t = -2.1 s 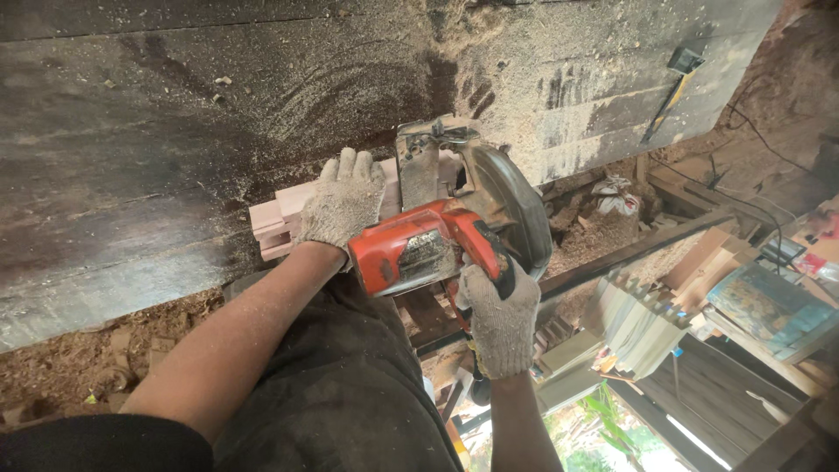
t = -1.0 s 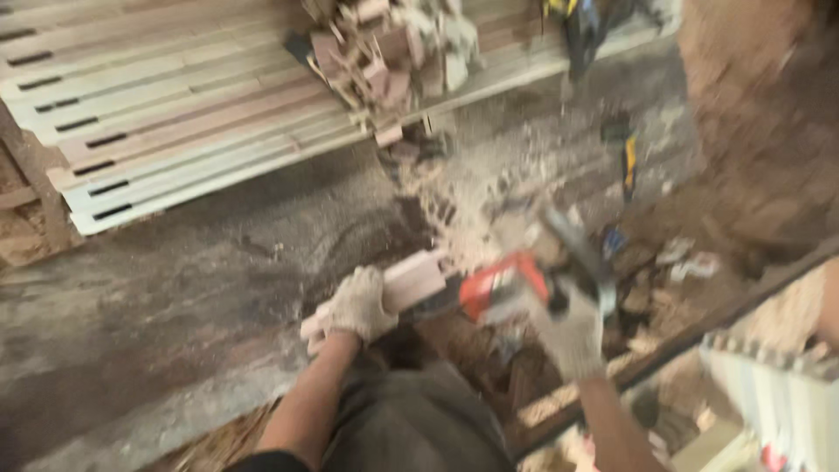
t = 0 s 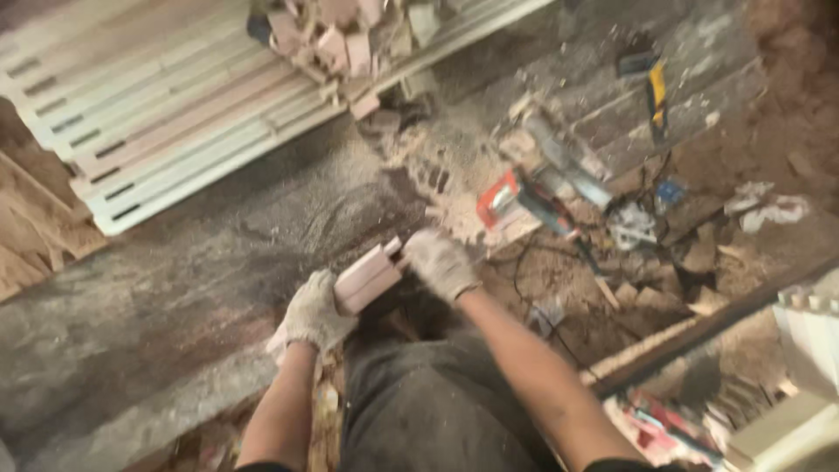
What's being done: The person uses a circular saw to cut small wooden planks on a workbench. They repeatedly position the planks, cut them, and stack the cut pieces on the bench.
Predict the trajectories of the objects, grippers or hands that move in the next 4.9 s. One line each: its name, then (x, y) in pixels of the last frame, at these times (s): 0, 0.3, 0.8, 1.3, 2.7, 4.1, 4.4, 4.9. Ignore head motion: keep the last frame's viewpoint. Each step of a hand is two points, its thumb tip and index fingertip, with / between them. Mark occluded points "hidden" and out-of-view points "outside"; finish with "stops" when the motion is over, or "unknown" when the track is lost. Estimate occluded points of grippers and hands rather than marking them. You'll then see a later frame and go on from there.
orange circular saw: (544, 186) (544, 186) (544, 186) (544, 186) (544, 186) (508, 272) (447, 312) (426, 308)
bunch of short pinkish wooden planks: (343, 292) (348, 310) (336, 295) (389, 217) (367, 290) (378, 285) (371, 283) (364, 292)
left hand: (355, 313)/(336, 277) (354, 326)/(339, 291) (346, 308)/(343, 276) (400, 240)/(359, 225) (380, 312)/(357, 285) (376, 306)/(364, 279) stops
right hand: (416, 252)/(416, 242) (432, 220)/(433, 218) (359, 275)/(339, 242) (385, 273)/(397, 256) (415, 270)/(417, 261) (522, 295)/(518, 292) (462, 353)/(467, 346) (437, 342)/(440, 342)

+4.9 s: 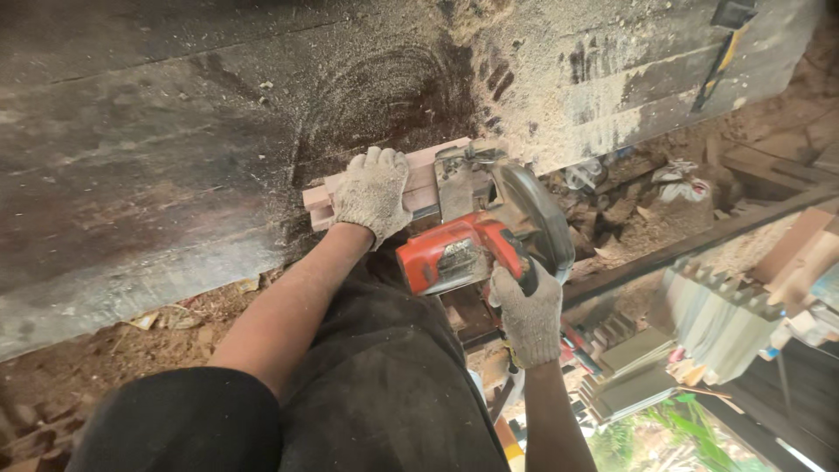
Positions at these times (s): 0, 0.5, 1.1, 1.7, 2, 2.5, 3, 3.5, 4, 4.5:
orange circular saw: (488, 229) (482, 223) (479, 212) (478, 207) (477, 204) (476, 189) (492, 145) (634, 126) (654, 111) (654, 111)
bunch of short pinkish wooden planks: (396, 185) (395, 189) (392, 189) (390, 190) (390, 188) (390, 189) (363, 185) (419, 174) (419, 192) (403, 194)
left hand: (402, 206)/(401, 169) (399, 208)/(397, 170) (402, 214)/(395, 170) (390, 192)/(393, 168) (391, 191)/(392, 169) (392, 193)/(393, 174) (400, 208)/(395, 174) (406, 199)/(399, 160) (399, 209)/(388, 172) (384, 218)/(380, 173)
right hand: (500, 272)/(497, 271) (496, 271)/(494, 262) (494, 263)/(492, 252) (493, 259)/(494, 248) (493, 257)/(494, 245) (491, 240)/(492, 227) (487, 182)/(493, 176) (593, 158)/(600, 158) (559, 141)/(568, 133) (470, 145)/(467, 146)

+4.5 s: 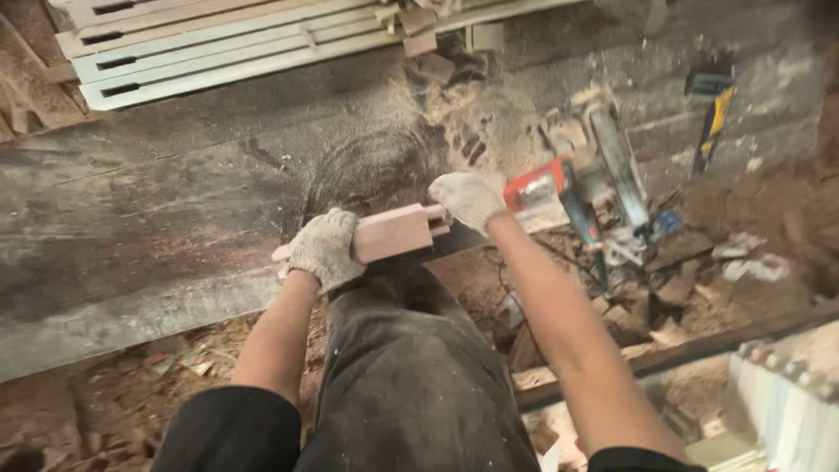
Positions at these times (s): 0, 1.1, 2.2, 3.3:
bunch of short pinkish wooden planks: (367, 240) (266, 301) (675, 285) (786, 380)
left hand: (358, 263)/(355, 225) (275, 320)/(254, 299) (502, 223)/(505, 196) (466, 283)/(446, 268)
right hand: (433, 198)/(433, 199) (492, 72)/(474, 72) (659, 280)/(659, 280) (535, 290)/(536, 291)

